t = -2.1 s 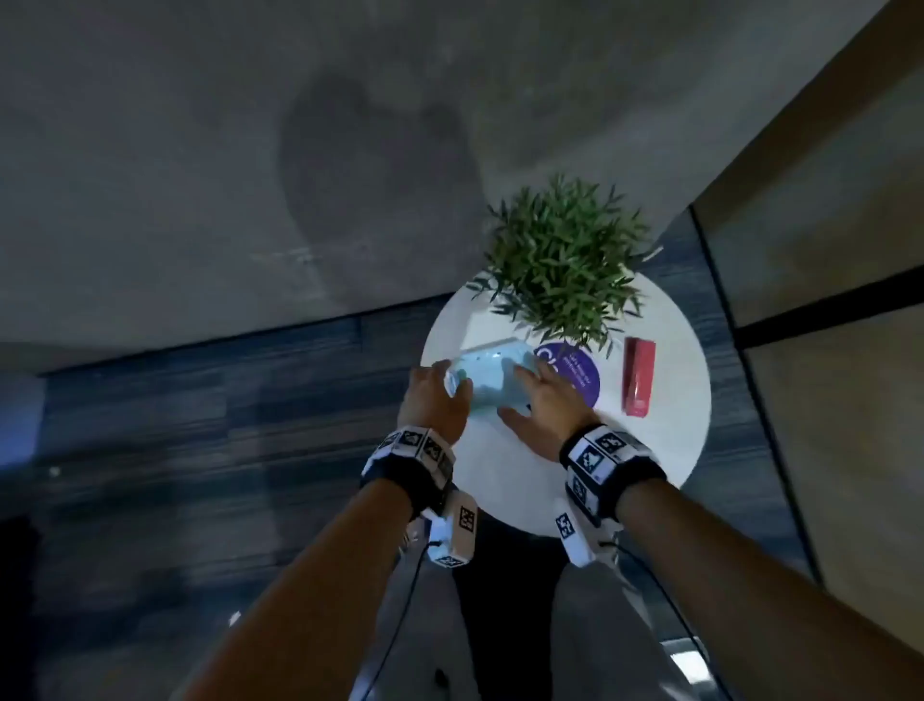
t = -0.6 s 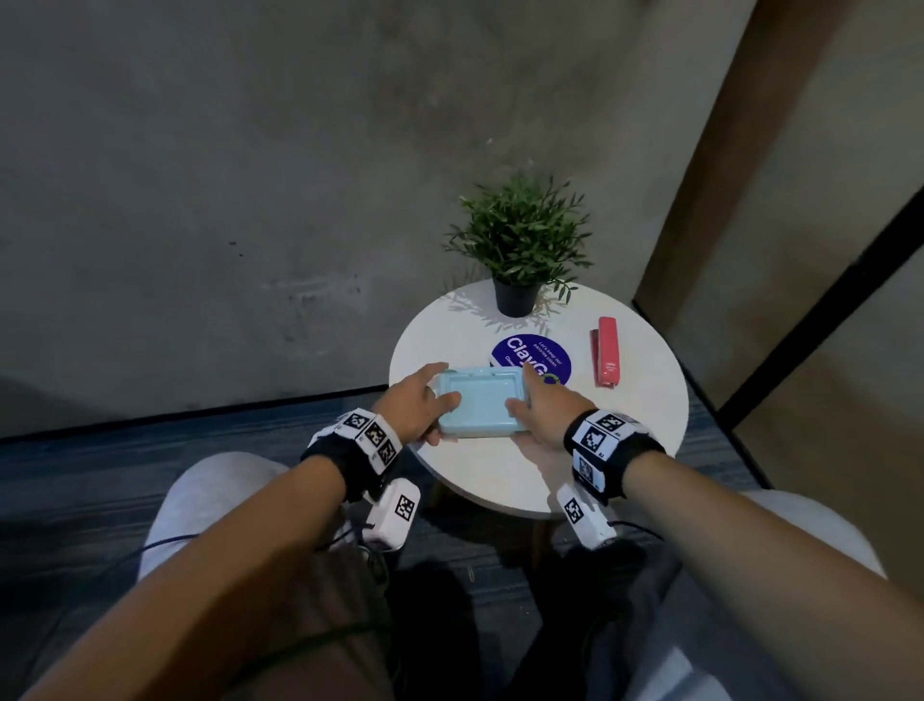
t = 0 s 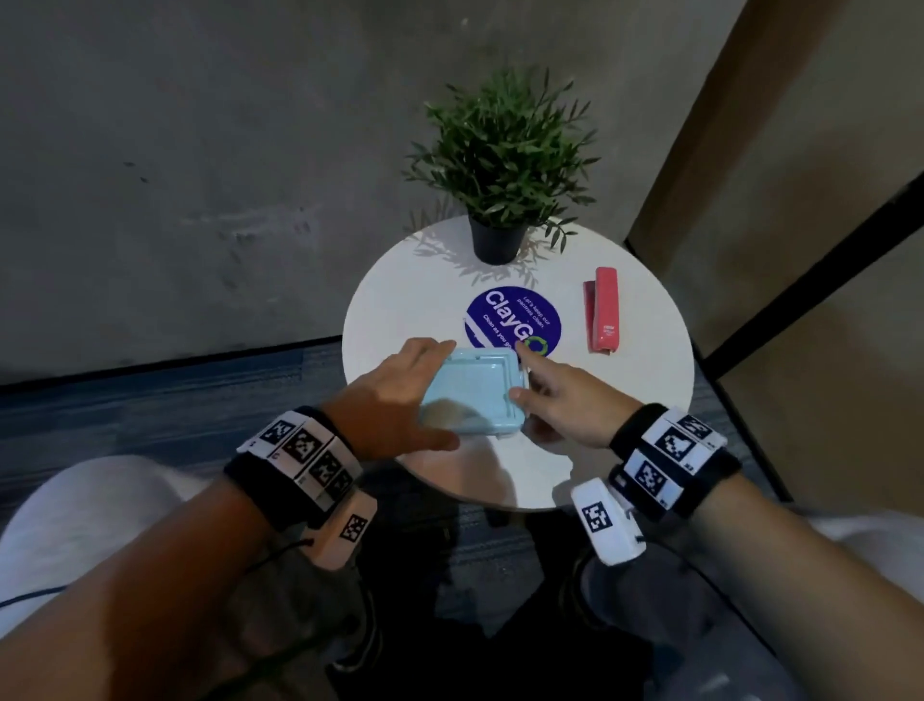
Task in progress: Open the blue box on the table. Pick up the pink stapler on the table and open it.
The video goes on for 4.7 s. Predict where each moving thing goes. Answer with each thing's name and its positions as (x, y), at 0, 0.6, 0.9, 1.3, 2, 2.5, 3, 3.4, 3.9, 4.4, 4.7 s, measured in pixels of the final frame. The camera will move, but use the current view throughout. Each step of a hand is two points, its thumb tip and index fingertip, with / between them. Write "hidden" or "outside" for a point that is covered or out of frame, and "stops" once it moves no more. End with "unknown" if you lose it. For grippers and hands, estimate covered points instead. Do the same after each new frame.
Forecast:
light blue box lid: (474, 390) (470, 392) (459, 393) (466, 386) (464, 384) (463, 377) (441, 312) (450, 304) stops
clear plastic box of staples: (474, 405) (462, 416) (448, 418) (457, 410) (459, 418) (462, 424) (492, 378) stops
left hand: (456, 448)/(450, 345) (459, 441)/(452, 342) (444, 430)/(431, 333) (413, 386)/(425, 345) (446, 418)/(441, 339) (444, 396)/(430, 329) (440, 327)/(407, 312) (448, 332)/(418, 327) (440, 305)/(434, 304) (529, 400)/(518, 412) (563, 352)/(566, 346)
right hand: (511, 386)/(514, 336) (533, 392)/(515, 346) (484, 421)/(504, 337) (494, 413)/(509, 332) (499, 438)/(502, 346) (497, 433)/(500, 356) (494, 429)/(500, 356) (493, 429)/(500, 364) (519, 404)/(523, 331) (573, 324)/(607, 310) (577, 331)/(589, 322)

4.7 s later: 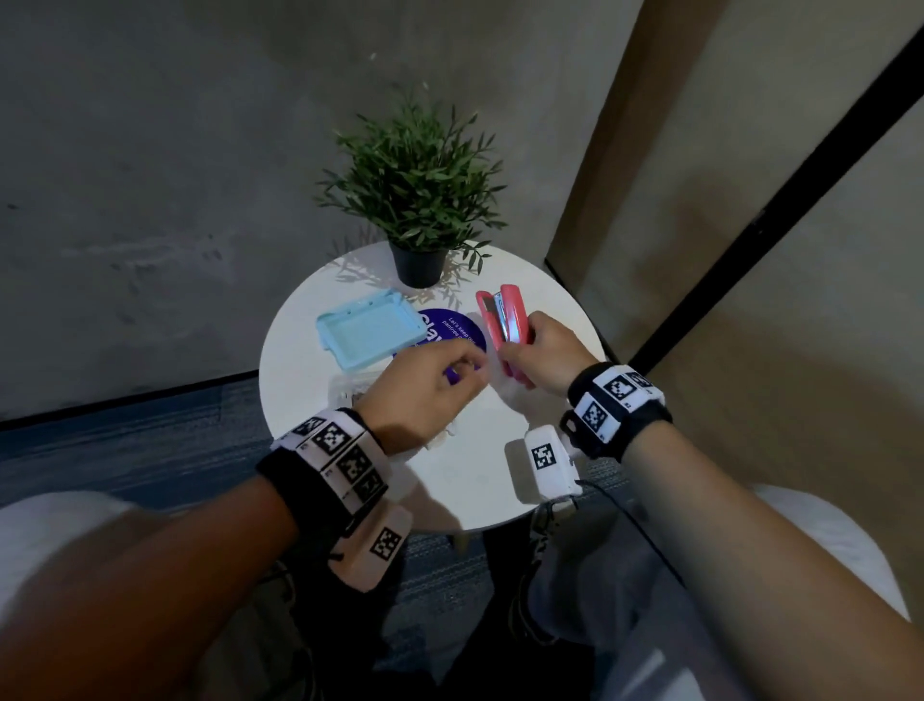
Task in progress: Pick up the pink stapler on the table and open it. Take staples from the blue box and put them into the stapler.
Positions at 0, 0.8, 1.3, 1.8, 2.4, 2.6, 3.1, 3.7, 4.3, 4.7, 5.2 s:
pink stapler: (507, 325) (500, 342) (508, 330) (496, 283) (489, 334) (490, 341) (486, 335) (523, 316) (497, 333) (489, 341) (482, 354)
left hand: (484, 369)/(488, 363) (505, 308)/(483, 342) (432, 265)/(465, 337) (388, 235)/(453, 263) (420, 244)/(452, 270) (419, 255)/(449, 281) (410, 253)/(437, 285) (388, 389)/(391, 392) (383, 389)/(387, 397) (397, 370)/(398, 365) (391, 328)/(391, 312)
right hand: (500, 348)/(510, 338) (495, 351)/(505, 323) (539, 295)/(557, 284) (559, 302)/(575, 296) (468, 355)/(475, 343) (470, 354)/(482, 346) (482, 331)/(484, 354) (514, 302)/(520, 325) (485, 328)/(496, 348) (478, 338)/(488, 356) (470, 352)/(478, 368)

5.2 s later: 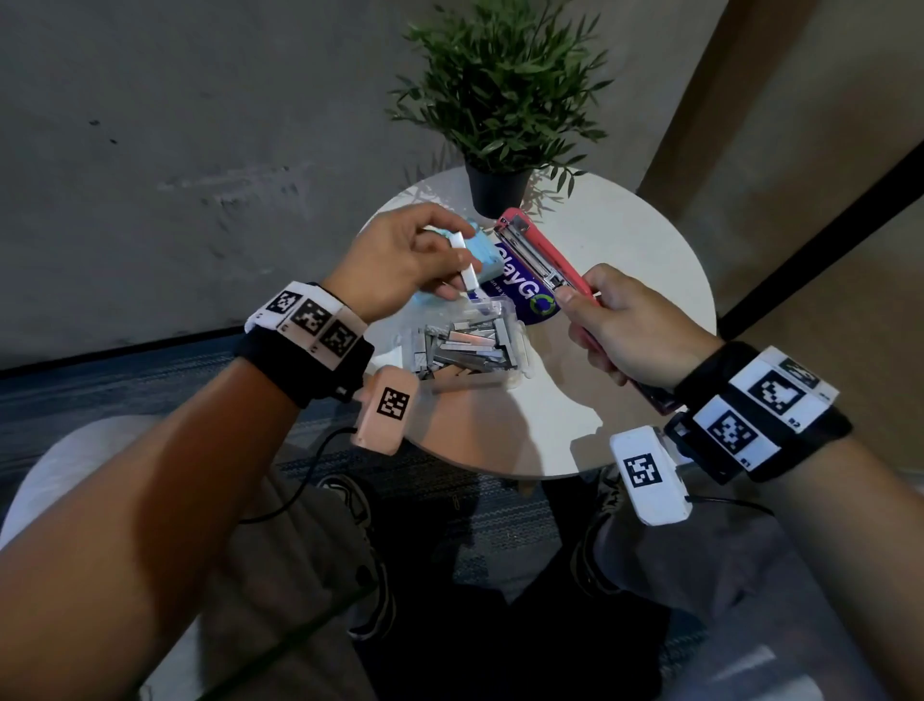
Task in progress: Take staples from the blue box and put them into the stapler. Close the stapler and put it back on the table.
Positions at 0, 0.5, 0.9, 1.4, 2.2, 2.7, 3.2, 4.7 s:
pink stapler: (569, 289) (551, 300) (546, 307) (546, 306) (544, 310) (531, 312) (543, 313) (550, 284)
strip of staples: (466, 264) (460, 227) (465, 233) (468, 234) (482, 251) (488, 273) (502, 283) hidden
left hand: (468, 257)/(468, 239) (458, 224)/(455, 203) (460, 230)/(461, 211) (465, 229)/(462, 210) (489, 244)/(486, 228) (493, 280)/(494, 234) (485, 273)/(501, 247) (529, 311)/(519, 290)
right hand: (556, 286)/(564, 305) (538, 300)/(549, 320) (536, 303)/(547, 327) (535, 302)/(549, 327) (533, 302)/(547, 328) (522, 311)/(541, 338) (536, 316)/(550, 332) (529, 313)/(544, 284)

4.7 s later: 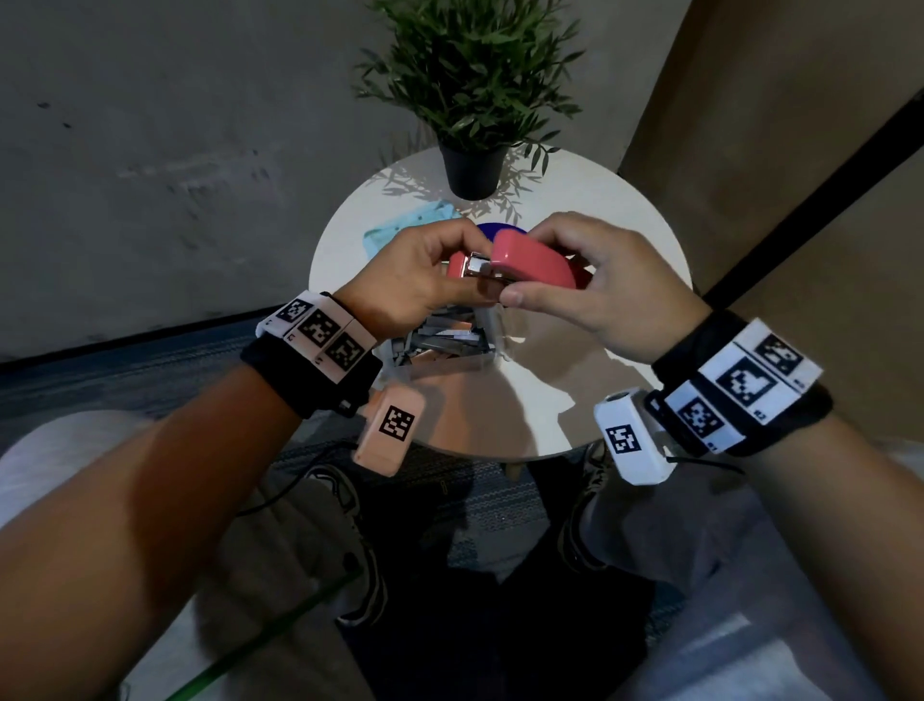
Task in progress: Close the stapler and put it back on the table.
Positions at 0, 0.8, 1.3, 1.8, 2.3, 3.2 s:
pink stapler: (523, 264) (531, 263) (541, 246) (537, 248) (581, 240) (591, 254)
left hand: (502, 293)/(492, 271) (506, 295)/(496, 253) (505, 262)/(492, 218) (505, 261)/(488, 220) (496, 284)/(494, 268) (494, 364)/(492, 279)
right hand: (501, 295)/(516, 265) (549, 220)/(502, 274) (549, 207)/(515, 287) (550, 203)/(500, 273) (569, 259)/(588, 258) (594, 287)/(614, 271)

